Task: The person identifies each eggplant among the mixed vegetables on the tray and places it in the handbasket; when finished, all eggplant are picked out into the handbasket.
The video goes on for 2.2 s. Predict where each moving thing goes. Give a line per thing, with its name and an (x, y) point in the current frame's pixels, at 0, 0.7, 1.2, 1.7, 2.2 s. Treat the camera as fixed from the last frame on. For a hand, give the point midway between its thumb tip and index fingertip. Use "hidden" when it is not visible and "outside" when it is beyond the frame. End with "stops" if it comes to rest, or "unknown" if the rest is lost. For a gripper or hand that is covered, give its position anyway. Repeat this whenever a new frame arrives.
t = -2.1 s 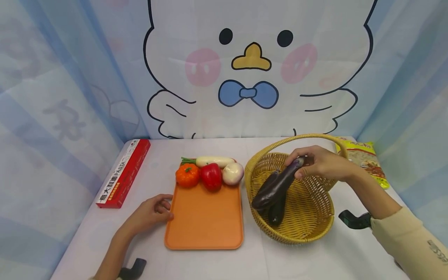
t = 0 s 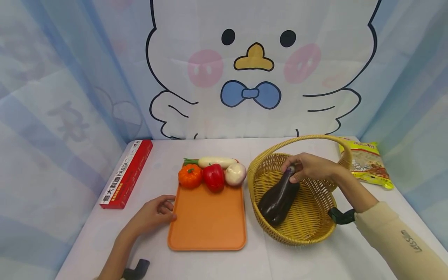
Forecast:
dark purple eggplant: (283, 212) (283, 212) (289, 211) (301, 212) (301, 212)

